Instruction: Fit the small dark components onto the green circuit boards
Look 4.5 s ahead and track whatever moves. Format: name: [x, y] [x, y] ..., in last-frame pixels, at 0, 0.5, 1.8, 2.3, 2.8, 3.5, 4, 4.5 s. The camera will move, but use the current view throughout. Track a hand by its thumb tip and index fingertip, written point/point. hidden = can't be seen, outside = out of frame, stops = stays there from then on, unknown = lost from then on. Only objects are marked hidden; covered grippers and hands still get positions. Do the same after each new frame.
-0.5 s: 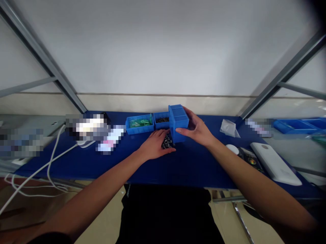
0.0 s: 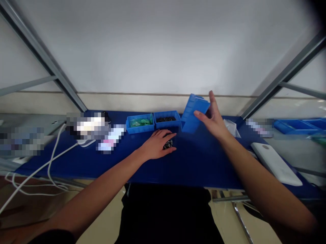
blue plastic bin: [195, 113] [202, 116] [205, 122] stops
blue plastic bin: [167, 119] [167, 119] [167, 119] [174, 123] [174, 122] [195, 129] [183, 131] [178, 130]
bunch of small silvery parts: [168, 144] [168, 144] [166, 141] [165, 141] [165, 141] [162, 140] stops
bunch of dark screws: [166, 119] [166, 119] [167, 120] [175, 124] [176, 123] [189, 133] [172, 139] [170, 142]
left hand: [175, 150]/[178, 135] [174, 148]/[176, 142] [171, 144]/[170, 140] [170, 144]/[168, 141] [170, 144]/[168, 140] [171, 146]/[170, 126] [174, 154]/[171, 125] [176, 155]/[173, 132]
right hand: [197, 111]/[217, 90] [203, 121]/[211, 104] [177, 128]/[174, 122] [180, 131]/[183, 126] [179, 129]/[181, 110] [201, 131]/[198, 104] [182, 134]/[187, 105] [174, 137]/[181, 104]

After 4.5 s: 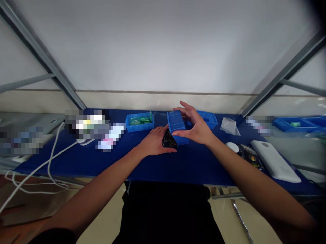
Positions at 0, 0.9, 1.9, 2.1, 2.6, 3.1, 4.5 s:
blue plastic bin: [178, 127] [197, 113] [189, 106] [181, 109] [168, 116] [168, 116] [176, 118]
bunch of dark screws: [170, 140] [178, 140] stops
left hand: [176, 153]/[173, 130] [176, 153]/[173, 129] [186, 136]/[183, 131] [182, 138]/[182, 131] [157, 121]/[158, 116] [158, 120]/[162, 119] [149, 120]/[140, 111]
right hand: [174, 135]/[181, 101] [206, 102]/[205, 91] [203, 99]/[203, 96] [186, 108]/[194, 102] [180, 120]/[177, 116] [191, 123]/[185, 112] [188, 122]/[185, 117]

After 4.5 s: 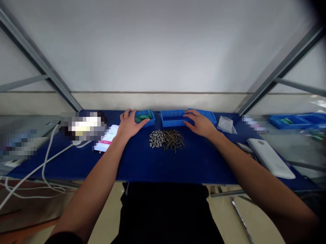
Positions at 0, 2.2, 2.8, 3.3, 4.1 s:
blue plastic bin: [141, 119] hidden [151, 106] [141, 118] [147, 117]
bunch of bagged green boards: [142, 118] [175, 140] stops
left hand: [147, 121]/[137, 112] [168, 132]/[164, 113] [155, 121]/[155, 115] [144, 123]/[150, 117] [147, 123]/[151, 117]

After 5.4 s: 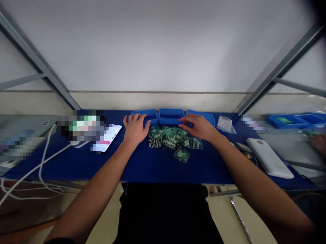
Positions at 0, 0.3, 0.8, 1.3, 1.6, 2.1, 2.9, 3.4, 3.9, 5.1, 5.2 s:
small bagged green board: hidden hidden [180, 126] [172, 122] [171, 123] [170, 125] [169, 123] [170, 125] [172, 126] hidden hidden
left hand: [149, 121]/[148, 116] [151, 122]/[152, 115] [165, 125]/[166, 118] [171, 124]/[170, 125] [169, 127]/[170, 126] [168, 125]/[167, 123] [167, 126]/[167, 126] [168, 128]/[168, 126] [169, 129]/[169, 125] [158, 129]/[160, 124] [159, 129]/[161, 125]
right hand: [180, 127]/[178, 121] [176, 141]/[172, 127] [182, 125]/[179, 119] [173, 126]/[173, 122] [172, 128]/[173, 122] [176, 125]/[173, 117] [171, 128]/[172, 117] [170, 129]/[172, 125] [173, 129]/[174, 124] [173, 127]/[172, 121] [173, 127]/[172, 121]

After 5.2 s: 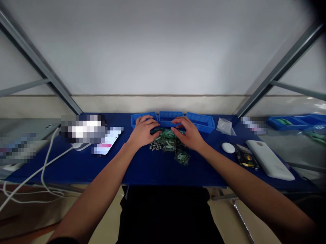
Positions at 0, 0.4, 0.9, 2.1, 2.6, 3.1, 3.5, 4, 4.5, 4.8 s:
small bagged green board: [157, 129] [166, 125] [169, 127] hidden hidden hidden hidden hidden hidden hidden
small bagged green board: hidden hidden hidden hidden [160, 125] [169, 128] stops
left hand: [160, 132]/[161, 128] [162, 124]/[162, 123] [169, 131]/[167, 126] [152, 134]/[156, 130] [158, 123]/[157, 121] [167, 133]/[164, 127] [165, 131]/[166, 127] [167, 129]/[168, 124] [165, 129]/[165, 123] [163, 129]/[166, 128]
right hand: [173, 129]/[172, 123] [172, 130]/[171, 124] [172, 130]/[173, 127] [173, 129]/[171, 127] [171, 131]/[170, 124] [170, 132]/[171, 126] [172, 131]/[172, 128] [176, 129]/[169, 131] [171, 131]/[171, 126] [176, 127]/[172, 126]

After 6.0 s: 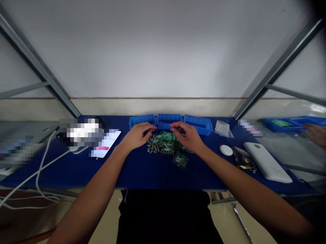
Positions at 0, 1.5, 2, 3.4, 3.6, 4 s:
left hand: [151, 131]/[157, 129] [153, 133]/[157, 130] [165, 134]/[169, 129] [166, 132]/[168, 128] [165, 131]/[164, 128] [165, 135]/[166, 132]
right hand: [172, 129]/[170, 127] [171, 131]/[169, 129] [168, 134]/[169, 132] [171, 134]/[168, 133] [170, 134]/[168, 134] [168, 134]/[169, 133]

